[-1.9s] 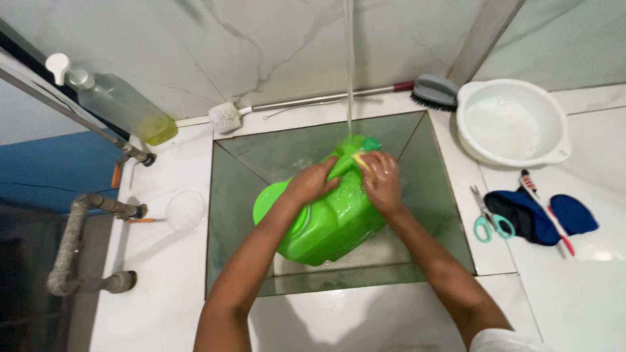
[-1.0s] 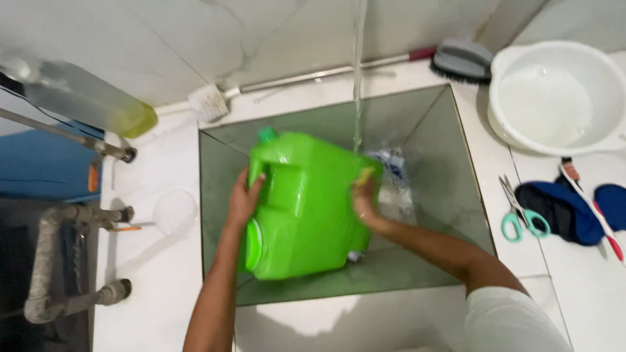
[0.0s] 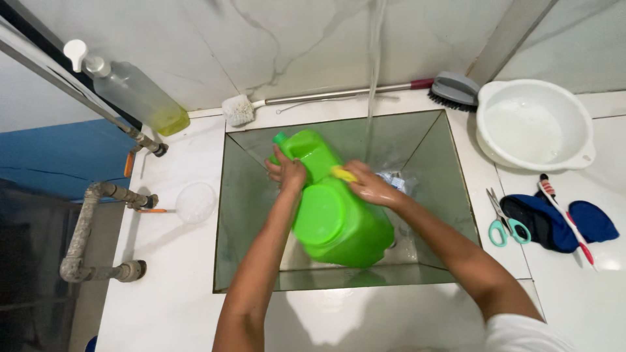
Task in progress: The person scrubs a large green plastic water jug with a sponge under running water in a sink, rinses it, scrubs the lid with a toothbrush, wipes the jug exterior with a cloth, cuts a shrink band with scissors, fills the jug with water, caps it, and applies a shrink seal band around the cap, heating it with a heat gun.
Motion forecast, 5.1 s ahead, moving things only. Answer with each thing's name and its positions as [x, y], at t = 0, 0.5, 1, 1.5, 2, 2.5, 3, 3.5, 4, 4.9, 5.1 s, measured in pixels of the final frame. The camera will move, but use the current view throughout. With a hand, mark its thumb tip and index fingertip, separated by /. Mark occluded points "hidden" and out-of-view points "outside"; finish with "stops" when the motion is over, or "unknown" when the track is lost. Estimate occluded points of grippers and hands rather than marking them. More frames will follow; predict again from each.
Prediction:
green plastic water jug: [337, 203] [370, 193] [372, 188] [351, 192] [344, 188] [382, 172] [381, 171] [340, 188] [347, 186] [361, 196] [370, 194]
yellow sponge: [343, 175] [409, 169] [521, 104] [518, 123] stops
round green lid: [318, 214] [426, 150] [421, 151] [367, 137] [352, 127] [422, 129] [421, 133] [350, 133] [371, 138] [397, 185] [423, 155]
left hand: [295, 156]/[270, 143] [390, 174]/[370, 158] [384, 176]/[363, 162] [344, 174]/[324, 169] [326, 165]/[317, 153] [390, 140]/[390, 132] [384, 124]/[384, 110] [328, 169]/[316, 153] [332, 153]/[326, 157] [356, 191]/[351, 176] [383, 186]/[378, 176]
right hand: [347, 185]/[338, 173] [426, 167]/[418, 158] [526, 114]/[524, 103] [374, 98]/[369, 107] [385, 98]/[377, 106] [385, 86]/[370, 91] [379, 95]/[372, 104] [377, 99]/[376, 110] [362, 89]/[355, 98] [396, 210]/[381, 173] [378, 160]/[399, 126]

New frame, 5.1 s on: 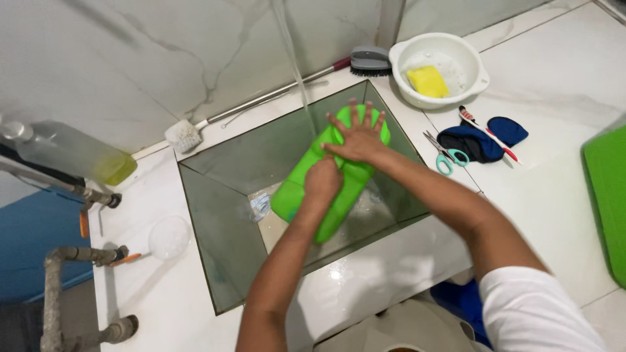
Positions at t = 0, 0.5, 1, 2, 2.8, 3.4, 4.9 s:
green plastic water jug: [328, 178] [314, 184] [326, 176] [317, 193] [316, 173] [298, 189] [216, 184]
round green lid: [360, 130] [340, 172] [352, 122] [291, 122] [283, 119] [446, 147] [446, 146]
left hand: [336, 167]/[329, 161] [307, 182]/[301, 172] [320, 167]/[313, 164] [308, 197]/[300, 191] [319, 147]/[301, 128] [284, 198]/[271, 191] [165, 216]/[152, 247]
right hand: [323, 146]/[332, 111] [357, 195]/[324, 175] [317, 147]/[327, 141] [302, 95]/[298, 82] [293, 105]/[284, 90] [457, 124]/[453, 123] [298, 100]/[291, 102]

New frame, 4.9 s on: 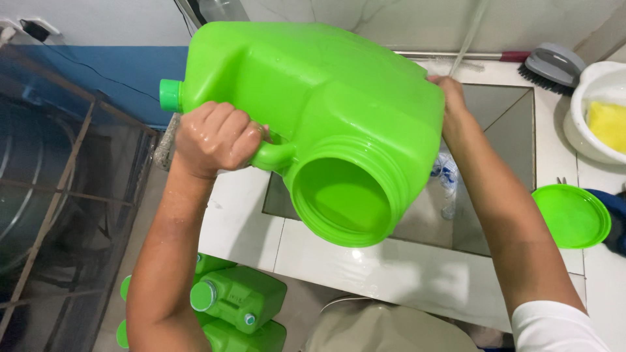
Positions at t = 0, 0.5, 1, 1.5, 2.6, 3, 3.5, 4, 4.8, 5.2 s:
green plastic water jug: [313, 117] [322, 109] [393, 151] [403, 148] [395, 150] [407, 162] [421, 208] [408, 213] [406, 212] [411, 207]
red and white toothbrush: outside outside outside outside outside outside outside [475, 267] [494, 259] outside
left hand: [263, 117]/[242, 135] [245, 86]/[227, 100] [379, 135]/[371, 125] [419, 139]/[400, 141] [391, 132]/[383, 121] [408, 153]/[404, 144] [417, 228]/[417, 215] [417, 233]/[417, 224] [411, 231]/[414, 220] [423, 229]/[418, 207]
right hand: [432, 79]/[425, 78] [440, 62]/[439, 68] [408, 73]/[416, 100] [403, 72]/[401, 79] [414, 151]/[434, 133] [507, 147]/[508, 139] outside [502, 288]/[504, 287] [494, 262]/[497, 263] [620, 305]/outside

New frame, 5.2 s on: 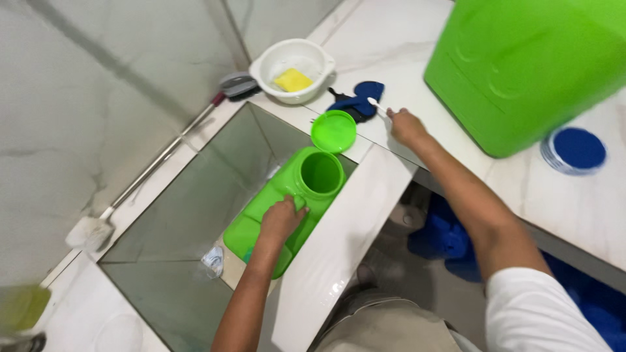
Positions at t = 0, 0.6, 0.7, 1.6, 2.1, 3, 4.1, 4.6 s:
green plastic water jug: [282, 210] [345, 192] stops
red and white toothbrush: [383, 109] [456, 104] stops
blue lid with white seal band: [575, 151] [575, 151] [575, 151] [523, 159] outside outside outside outside
left hand: [304, 211]/[286, 206] [512, 192]/[507, 174] [579, 190]/[575, 155] [553, 166]/[526, 145] outside outside outside outside
right hand: [393, 127]/[387, 107] [586, 122]/[572, 128] [618, 89]/[606, 87] [579, 19]/[566, 7] [566, 46]/[567, 39] [553, 53]/[575, 18] outside outside

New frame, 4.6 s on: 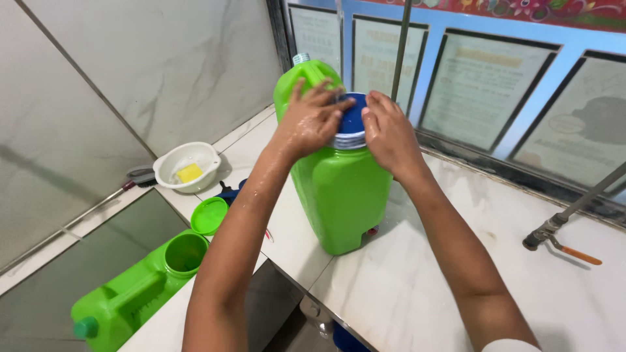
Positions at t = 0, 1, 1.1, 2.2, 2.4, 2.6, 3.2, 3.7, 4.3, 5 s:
blue lid with white seal band: [350, 117] [349, 115] [353, 116] [346, 114] [344, 115] [344, 115] [328, 119] [323, 136] [376, 332] outside
green plastic water jug: [340, 166] [340, 166] [340, 166] [340, 166] [340, 166] [340, 166] [326, 163] [332, 198] outside outside
left hand: [340, 116]/[350, 95] [327, 107]/[305, 94] [321, 105]/[310, 94] [383, 121]/[367, 92] [405, 106]/[402, 90] [263, 108]/[260, 108] [312, 93]/[314, 83] [328, 140]/[324, 130] outside outside
right hand: [372, 103]/[367, 93] [387, 84]/[374, 88] [390, 86]/[386, 81] [436, 82]/[403, 75] [449, 121]/[421, 114] [443, 155]/[419, 153] [380, 208]/[370, 203] [372, 244]/[355, 231] outside outside

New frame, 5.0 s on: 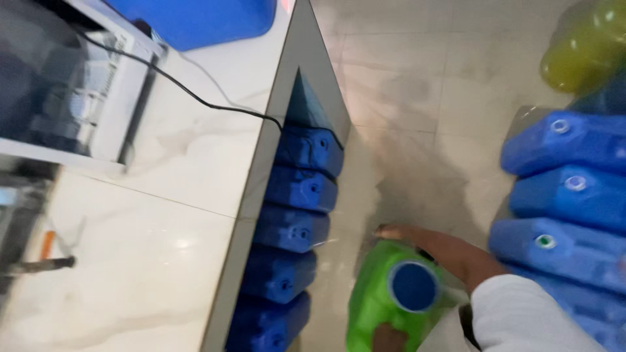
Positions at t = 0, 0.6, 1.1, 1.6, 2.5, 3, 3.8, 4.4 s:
blue lid with white seal band: [414, 286] [387, 156] [372, 84] outside outside outside hidden hidden
green plastic water jug: [391, 305] [390, 170] [390, 90] outside outside outside hidden hidden
left hand: [398, 292]/[395, 300] [405, 193]/[406, 200] [393, 107]/[395, 113] outside/[349, 6] outside outside [311, 336]/[304, 339] outside
right hand: [366, 230]/[370, 232] [523, 163]/[529, 164] [408, 120]/[408, 108] [361, 20]/[353, 6] outside outside [281, 293]/[270, 315] outside

